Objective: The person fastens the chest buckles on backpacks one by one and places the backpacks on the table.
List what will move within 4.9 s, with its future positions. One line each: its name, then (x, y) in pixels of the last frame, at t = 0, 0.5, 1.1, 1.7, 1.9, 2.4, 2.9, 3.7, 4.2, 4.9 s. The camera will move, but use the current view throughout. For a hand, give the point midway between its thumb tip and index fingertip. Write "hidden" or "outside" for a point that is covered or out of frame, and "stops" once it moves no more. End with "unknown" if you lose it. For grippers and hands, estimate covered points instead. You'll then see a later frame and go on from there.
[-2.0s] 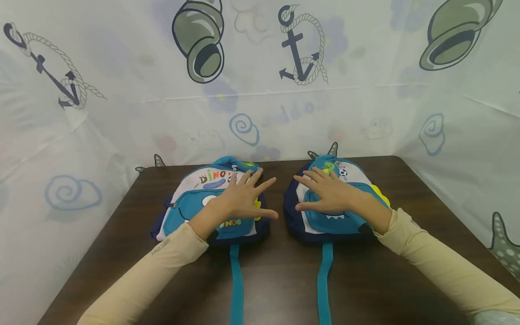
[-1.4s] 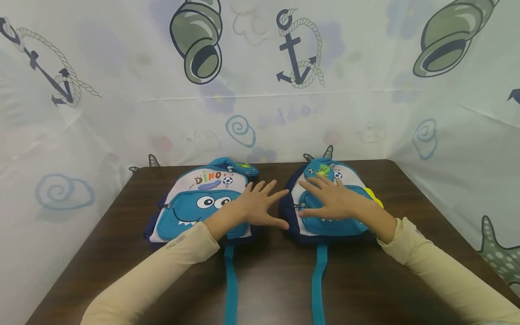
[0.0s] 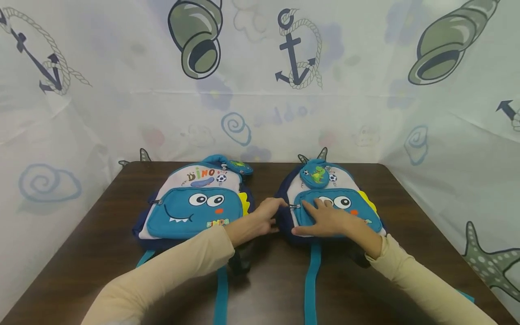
blue dinosaur backpack: (329, 204) (328, 203) (331, 200) (323, 195) (319, 193) (309, 184) (303, 188) (293, 191) (299, 188) (303, 187)
left hand: (276, 202) (276, 198) (283, 184) (289, 161) (295, 153) (317, 137) (309, 145) (289, 142) (259, 169) (302, 200)
right hand: (291, 215) (293, 215) (301, 203) (302, 185) (305, 177) (317, 159) (313, 165) (284, 152) (285, 158) (289, 160)

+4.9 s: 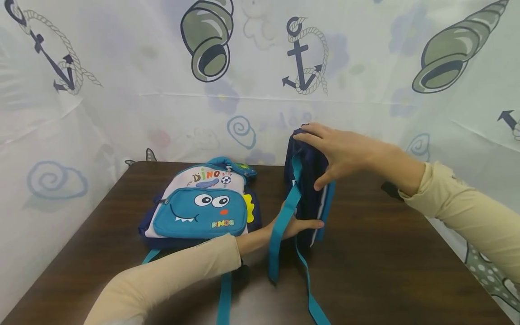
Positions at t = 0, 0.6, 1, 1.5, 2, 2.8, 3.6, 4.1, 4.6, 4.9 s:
blue dinosaur backpack: (310, 189) (312, 187) (319, 188) (325, 192) (327, 197) (317, 204) stops
left hand: (307, 203) (302, 200) (305, 202) (309, 208) (304, 212) (298, 220) (301, 225) (292, 214) (279, 207) (285, 212)
right hand: (296, 163) (292, 175) (305, 175) (316, 177) (328, 186) (334, 210) (341, 228) (327, 212) (311, 223) (312, 221)

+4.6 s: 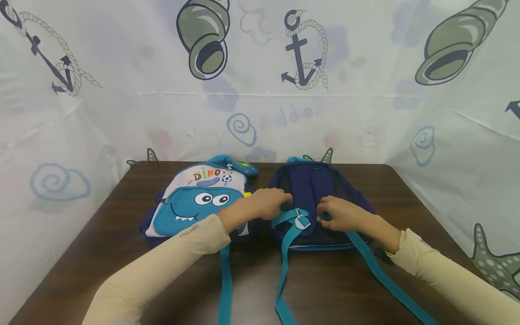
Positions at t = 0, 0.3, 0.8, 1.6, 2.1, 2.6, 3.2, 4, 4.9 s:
left hand: (280, 205) (285, 210) (296, 208) (298, 205) (307, 207) (312, 202) (315, 194) (316, 197) (318, 201)
right hand: (312, 220) (313, 219) (323, 211) (328, 211) (329, 209) (337, 201) (337, 197) (334, 199) (329, 202)

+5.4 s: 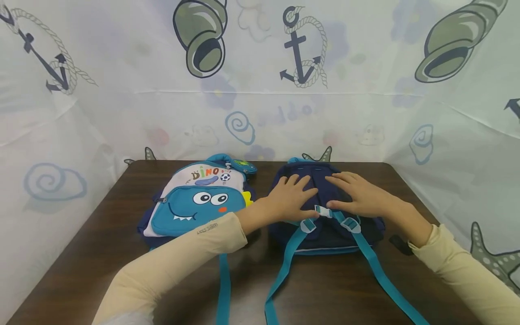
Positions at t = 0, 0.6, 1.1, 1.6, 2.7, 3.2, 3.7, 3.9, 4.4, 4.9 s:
left hand: (311, 201) (296, 198) (281, 199) (267, 200) unknown
right hand: (321, 192) (308, 192) unknown

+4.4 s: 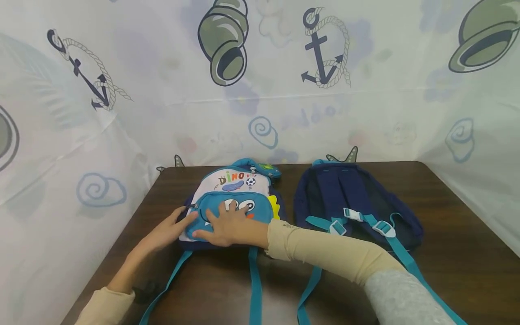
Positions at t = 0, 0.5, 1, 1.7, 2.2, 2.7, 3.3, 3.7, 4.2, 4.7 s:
blue dinosaur backpack: (230, 206) (231, 204) (234, 198) (235, 190) (237, 189) (237, 191) (244, 192) (246, 190) (261, 189) (268, 191)
left hand: (185, 210) (177, 198) (187, 179) (214, 151) (234, 150) (219, 147) (204, 196) (237, 214) (247, 211) (250, 211)

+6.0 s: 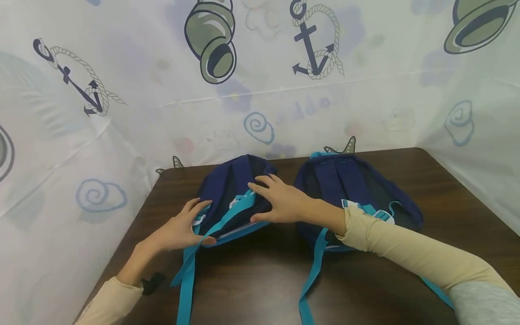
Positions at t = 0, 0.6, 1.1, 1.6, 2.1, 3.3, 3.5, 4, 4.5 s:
left hand: (208, 219) (205, 224) (202, 215) (190, 214) (173, 234) (173, 214) (183, 206) (219, 195) (223, 199)
right hand: (244, 202) (247, 218) (233, 200) (229, 213) (227, 212) (235, 203) (236, 201) (239, 195) (236, 196)

